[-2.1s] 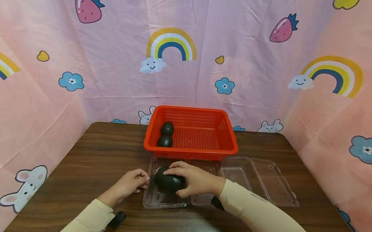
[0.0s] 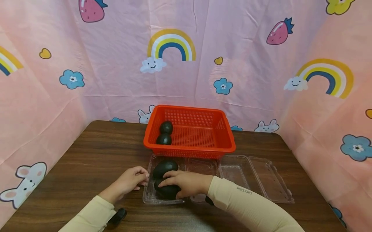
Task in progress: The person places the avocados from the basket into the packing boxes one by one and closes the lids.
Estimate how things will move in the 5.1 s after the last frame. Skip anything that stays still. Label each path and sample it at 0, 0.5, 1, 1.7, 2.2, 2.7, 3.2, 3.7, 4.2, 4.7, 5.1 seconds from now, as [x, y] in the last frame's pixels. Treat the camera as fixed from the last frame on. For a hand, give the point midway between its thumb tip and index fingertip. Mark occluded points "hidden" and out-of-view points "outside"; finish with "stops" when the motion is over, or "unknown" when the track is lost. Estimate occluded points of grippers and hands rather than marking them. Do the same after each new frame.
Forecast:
dark green avocado: [167, 189] [167, 187] [168, 186] [164, 187] [160, 188] [154, 189] [150, 189] [148, 189] [148, 189] [148, 189] [151, 191]
clear plastic clamshell box: [180, 180] [180, 180] [181, 180] [179, 181] [175, 182] [170, 183] [167, 182] [165, 182] [165, 182] [166, 183] [169, 184]
left hand: [142, 176] [142, 175] [142, 176] [137, 178] [132, 179] [126, 180] [123, 180] [121, 180] [120, 180] [121, 180] [123, 182]
right hand: [162, 192] [165, 187] [177, 178] [195, 175] [200, 182] [204, 192] [204, 195] [202, 190] [200, 193] [202, 193] [206, 191]

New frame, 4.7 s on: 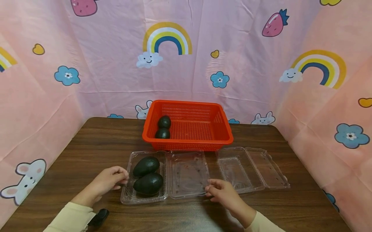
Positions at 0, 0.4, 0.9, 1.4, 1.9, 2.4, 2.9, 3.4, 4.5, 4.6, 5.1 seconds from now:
dark green avocado: [149, 184] [151, 185] [154, 186] [155, 186] [155, 186] [159, 188] [162, 190] [166, 190] [177, 188] [178, 187] [181, 186]
clear plastic clamshell box: [166, 176] [169, 177] [173, 177] [173, 177] [173, 177] [176, 176] stops
left hand: [122, 175] [124, 177] [127, 176] [131, 167] [133, 160] [133, 164] [135, 167] [136, 169] [141, 176] [141, 177] [143, 179]
right hand: [201, 185] [205, 183] [207, 182] [207, 183] [207, 182] [207, 176] [207, 173] [203, 168] [197, 162] stops

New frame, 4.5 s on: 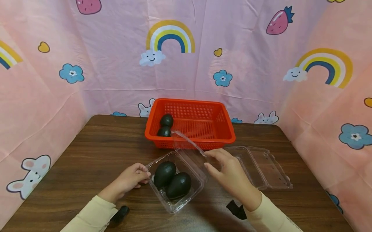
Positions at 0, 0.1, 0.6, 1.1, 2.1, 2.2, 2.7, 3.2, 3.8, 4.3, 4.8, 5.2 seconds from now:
dark green avocado: [178, 186] [179, 185] [183, 184] [187, 180] [190, 177] [191, 176] [192, 171] stops
clear plastic clamshell box: [177, 175] [177, 175] [179, 175] [180, 175] [182, 171] stops
left hand: [143, 174] [143, 174] [145, 176] [148, 178] [151, 181] stops
right hand: [199, 160] [198, 160] [197, 162] [193, 169] [194, 177] [195, 177] [197, 181] [196, 184] [194, 186] [203, 172] [202, 181] [201, 187]

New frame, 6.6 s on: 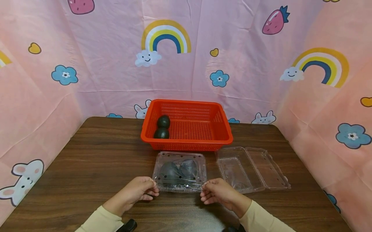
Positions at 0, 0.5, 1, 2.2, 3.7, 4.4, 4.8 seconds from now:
dark green avocado: [188, 172] [188, 172] [188, 172] [182, 170] [163, 168] [157, 165] [154, 165]
clear plastic clamshell box: [180, 172] [179, 172] [178, 171] [173, 171] [153, 167] [147, 166] [144, 166]
left hand: [152, 188] [150, 187] [148, 182] [143, 176] [122, 172] [115, 171] [112, 171]
right hand: [195, 189] [195, 188] [197, 183] [191, 176] [171, 171] [165, 170] [162, 170]

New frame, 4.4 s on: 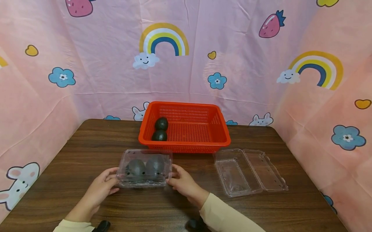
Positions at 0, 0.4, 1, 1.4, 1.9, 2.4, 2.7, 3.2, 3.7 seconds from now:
left hand: [113, 173] [110, 173] [108, 172] [106, 166] [119, 162] [148, 161] [169, 167] [193, 177] [201, 178]
right hand: [163, 172] [161, 172] [161, 172] [174, 166] [198, 157] [221, 150] [236, 147] [250, 150] [257, 155]

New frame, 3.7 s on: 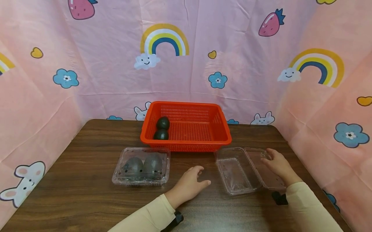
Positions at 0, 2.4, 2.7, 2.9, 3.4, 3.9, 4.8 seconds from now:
clear plastic clamshell box: [251, 170] [237, 172] [233, 172] [231, 171] [227, 171] [224, 172] [223, 172]
left hand: [202, 175] [200, 175] [195, 175] [193, 174] [188, 174] [184, 173] [183, 172]

